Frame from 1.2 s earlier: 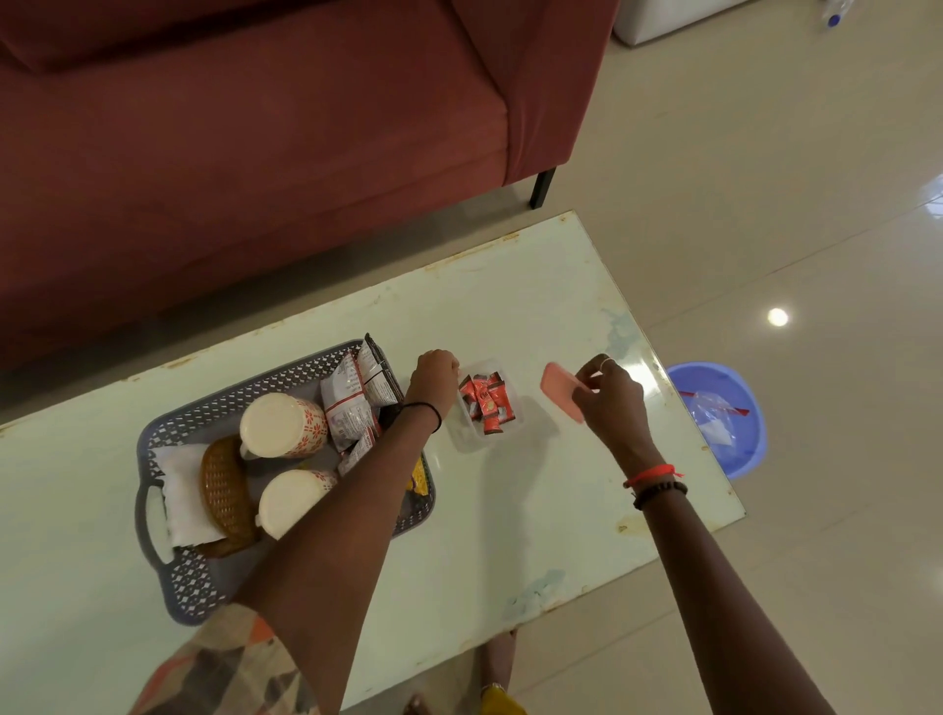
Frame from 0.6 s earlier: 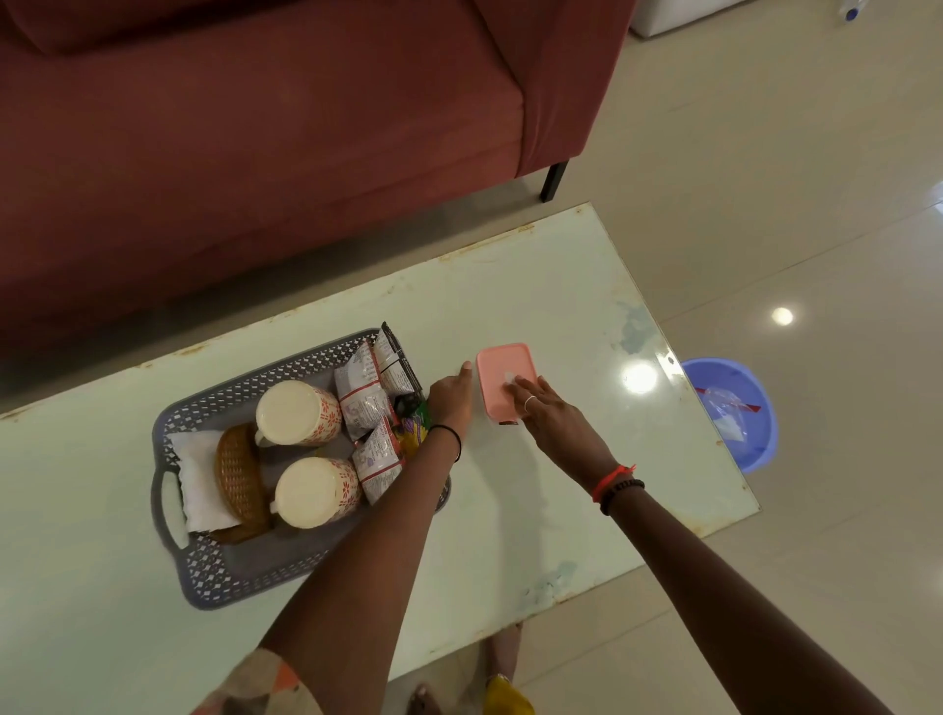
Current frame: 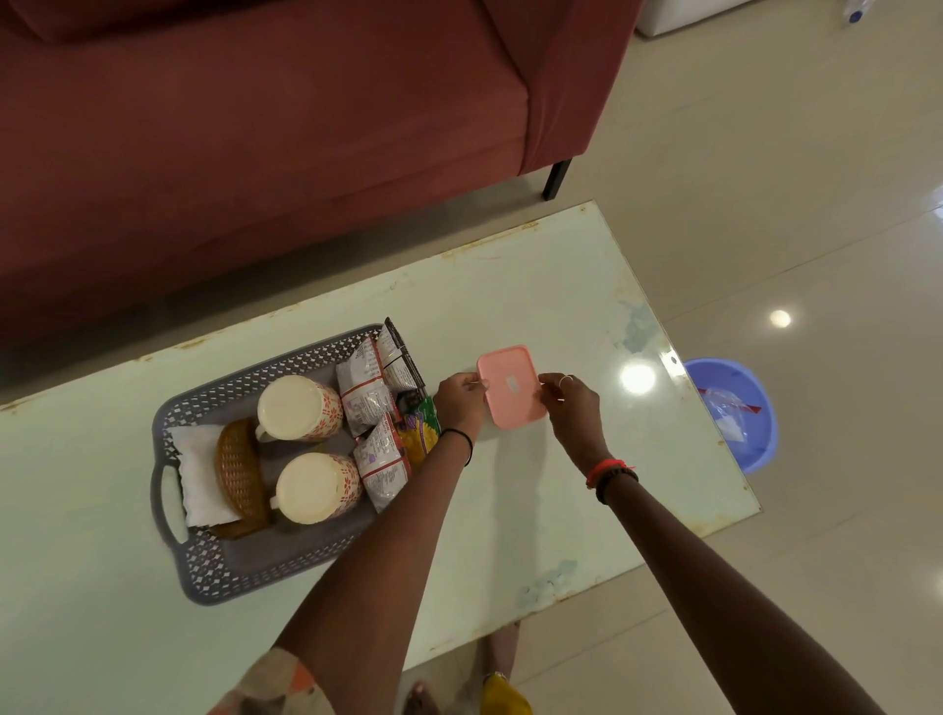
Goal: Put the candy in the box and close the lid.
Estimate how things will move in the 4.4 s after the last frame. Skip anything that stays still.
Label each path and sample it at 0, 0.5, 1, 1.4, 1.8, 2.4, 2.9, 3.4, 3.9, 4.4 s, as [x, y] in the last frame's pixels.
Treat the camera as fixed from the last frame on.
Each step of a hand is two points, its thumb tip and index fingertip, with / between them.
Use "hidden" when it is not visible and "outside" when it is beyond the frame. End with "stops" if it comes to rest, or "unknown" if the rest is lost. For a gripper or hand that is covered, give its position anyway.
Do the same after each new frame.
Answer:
pink plastic lid: [511, 386] [514, 385] [511, 388] [512, 389] [511, 390] [510, 389] [507, 390] [511, 390] [513, 389] [476, 383]
left hand: [484, 384]/[479, 380] [488, 382]/[487, 393] [498, 408]/[493, 418] [498, 404]/[493, 416] [506, 423]/[501, 427] [499, 406]/[491, 419] [482, 393]/[478, 386] [484, 393]/[480, 386] [486, 392]/[478, 384] [492, 396]/[473, 373]
right hand: [549, 393]/[543, 384] [544, 396]/[549, 407] [542, 412]/[544, 409] [541, 416]/[546, 411] [543, 416]/[547, 416] [530, 361]/[534, 354] [526, 356]/[523, 355] [529, 349]/[522, 352] [537, 392]/[537, 388] [505, 395]/[504, 391]

